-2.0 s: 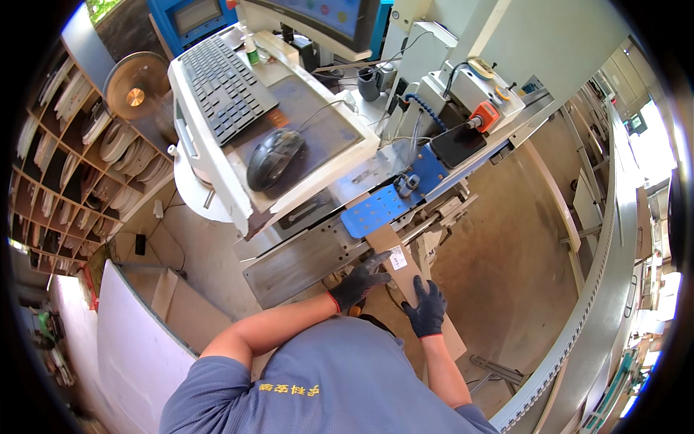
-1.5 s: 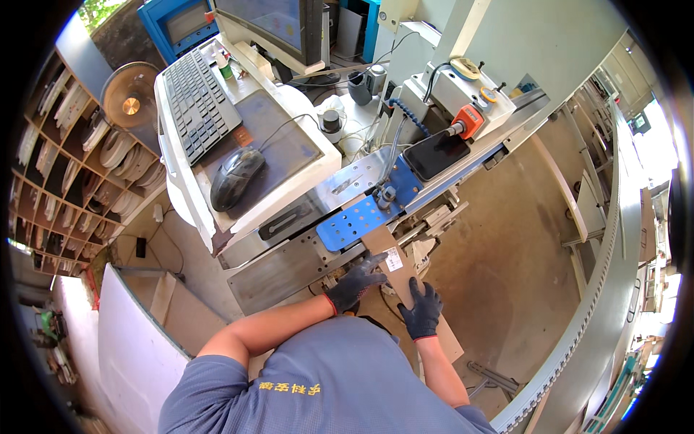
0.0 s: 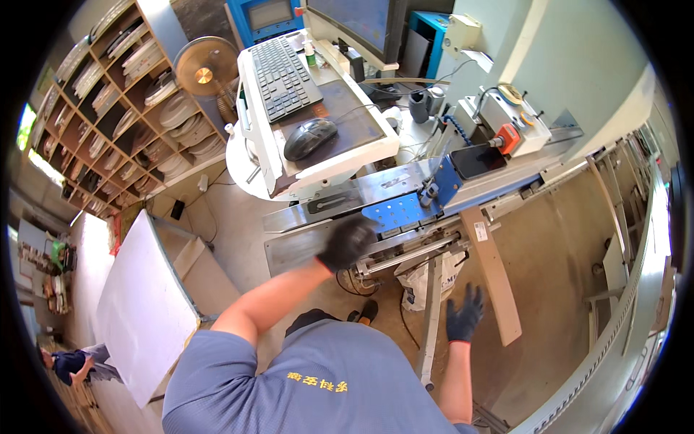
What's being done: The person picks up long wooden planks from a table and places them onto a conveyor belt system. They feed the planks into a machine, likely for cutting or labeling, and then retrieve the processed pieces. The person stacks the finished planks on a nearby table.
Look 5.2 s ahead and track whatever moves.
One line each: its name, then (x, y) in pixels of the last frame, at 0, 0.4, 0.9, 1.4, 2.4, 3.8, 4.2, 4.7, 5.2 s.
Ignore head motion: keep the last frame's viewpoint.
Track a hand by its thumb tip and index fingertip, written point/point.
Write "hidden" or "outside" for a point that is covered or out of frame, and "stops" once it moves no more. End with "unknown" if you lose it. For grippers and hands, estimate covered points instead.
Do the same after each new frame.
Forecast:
left hand: (371, 233)/(374, 223) (311, 213)/(312, 207) outside outside outside unknown
right hand: (448, 304)/(468, 285) (372, 374)/(387, 364) outside outside outside unknown

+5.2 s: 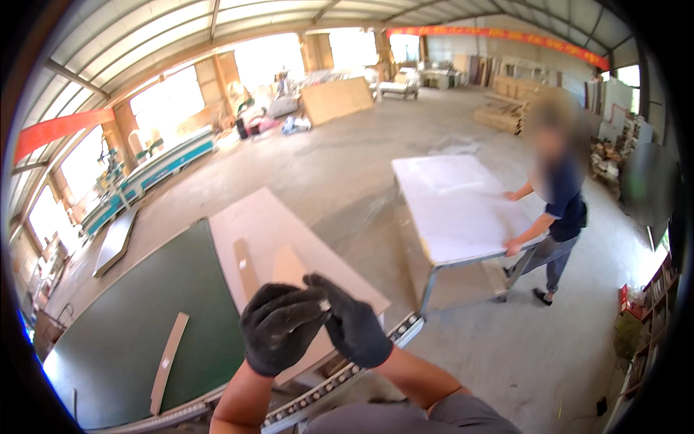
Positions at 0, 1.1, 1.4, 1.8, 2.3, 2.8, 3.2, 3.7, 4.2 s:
long wooden plank with label: (291, 271) (315, 384) (318, 377) (355, 372) (339, 372) outside outside hidden hidden
small flat metal scraper: (325, 307) hidden hidden hidden hidden (394, 377) outside outside outside
left hand: (325, 312)/(315, 310) outside outside outside outside/(320, 427) outside outside unknown
right hand: (331, 310)/(314, 273) (316, 359)/(291, 368) (329, 366)/(304, 374) (351, 364)/(339, 373) (460, 380)/(438, 353) (410, 383)/(378, 378) outside outside outside

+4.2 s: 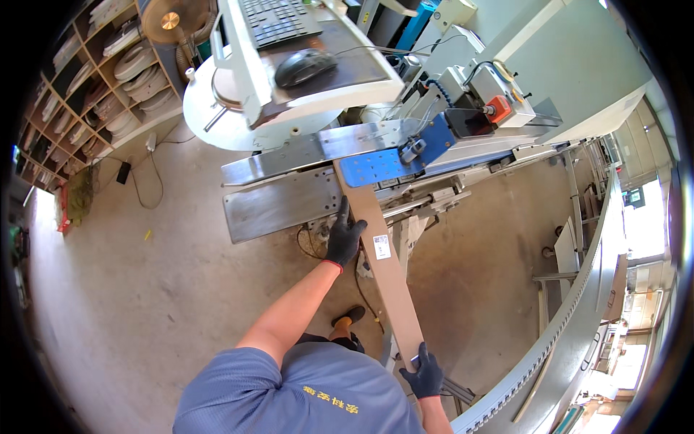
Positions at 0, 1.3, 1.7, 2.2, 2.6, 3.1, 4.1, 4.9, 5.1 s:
long wooden plank with label: (384, 266) (575, 219) stops
small flat metal scraper: (416, 361) outside outside hidden hidden hidden hidden hidden hidden
left hand: (361, 223)/(343, 196) (419, 372)/(429, 366) outside outside unknown
right hand: (401, 372)/(424, 344) (370, 432)/(368, 432) outside outside unknown

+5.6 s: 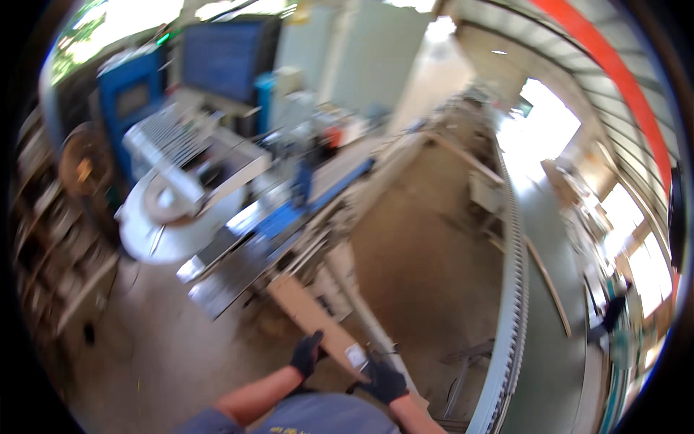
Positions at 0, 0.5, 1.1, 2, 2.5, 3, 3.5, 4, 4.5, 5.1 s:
notched wooden plank with label: (329, 332) (291, 274) (339, 248) (457, 161) stops
small flat metal scraper: hidden (336, 311) (363, 276) (417, 413) outside outside outside hidden hidden hidden
left hand: (317, 333)/(326, 336) (298, 284)/(270, 271) (329, 254)/(302, 247) (397, 353)/(401, 348) outside outside outside unknown
right hand: (356, 385)/(369, 353) (331, 324)/(334, 294) (360, 288)/(361, 262) (417, 406)/(407, 404) outside outside outside unknown

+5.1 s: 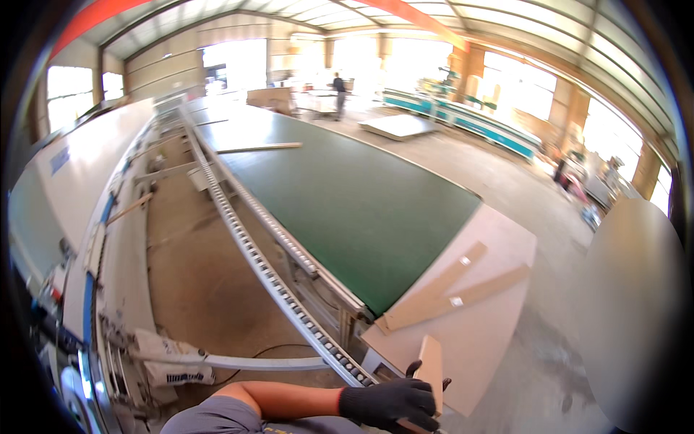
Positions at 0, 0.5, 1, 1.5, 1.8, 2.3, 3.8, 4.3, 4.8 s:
notched wooden plank with label: (429, 374) (363, 315) (113, 369) (89, 384) (85, 364) (86, 323) (180, 265) stops
long wooden plank with label: (458, 299) (458, 299) hidden hidden hidden hidden (452, 298) (436, 289) (429, 293)
small flat metal scraper: hidden hidden hidden (143, 382) (138, 364) hidden (403, 411) (422, 359) (441, 308)
left hand: outside/(433, 429) (250, 379)/(254, 366) (150, 381)/(144, 373) (127, 391)/(120, 400) (119, 373)/(116, 385) (119, 352)/(113, 356) (382, 336)/(382, 308) (340, 304)/(341, 296) (434, 306)/(442, 257)
right hand: (432, 383)/(428, 371) (339, 351)/(354, 333) (201, 402)/(188, 372) (149, 391)/(135, 374) (144, 372)/(133, 356) (136, 344)/(121, 330) (405, 410)/(390, 413) (418, 361)/(413, 353) (437, 321)/(465, 278)

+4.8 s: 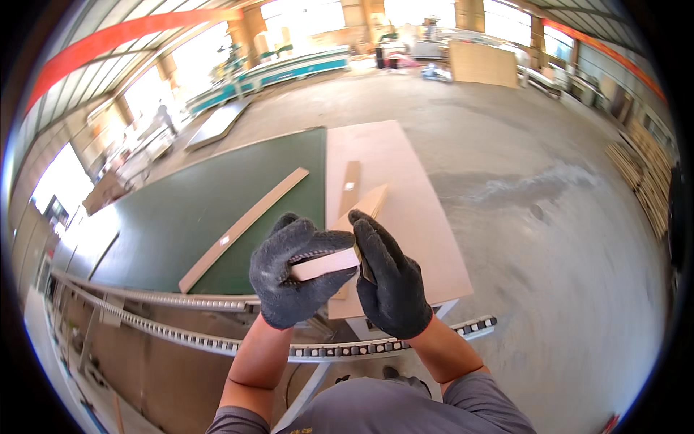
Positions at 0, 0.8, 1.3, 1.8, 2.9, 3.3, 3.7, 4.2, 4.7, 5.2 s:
long wooden plank with label: (342, 247) (391, 262) (324, 285) (174, 349) outside outside outside (166, 433) stops
long wooden plank with label: (241, 226) (241, 226) (241, 226) (241, 226) (241, 226) (241, 226) (241, 226) (241, 226) (241, 226) (374, 215)
small flat metal scraper: (359, 258) hidden hidden hidden outside outside outside (290, 422) (336, 388) (430, 338)
left hand: (351, 264)/(314, 224) (411, 344)/(418, 333) (284, 402)/(270, 389) outside outside outside outside outside (292, 366)/(277, 351) (348, 299)/(326, 279)
right hand: (367, 269)/(355, 219) (427, 246)/(428, 234) (356, 235)/(345, 223) (251, 421)/(222, 379) outside outside outside outside (330, 393)/(331, 392) (424, 331)/(420, 329)

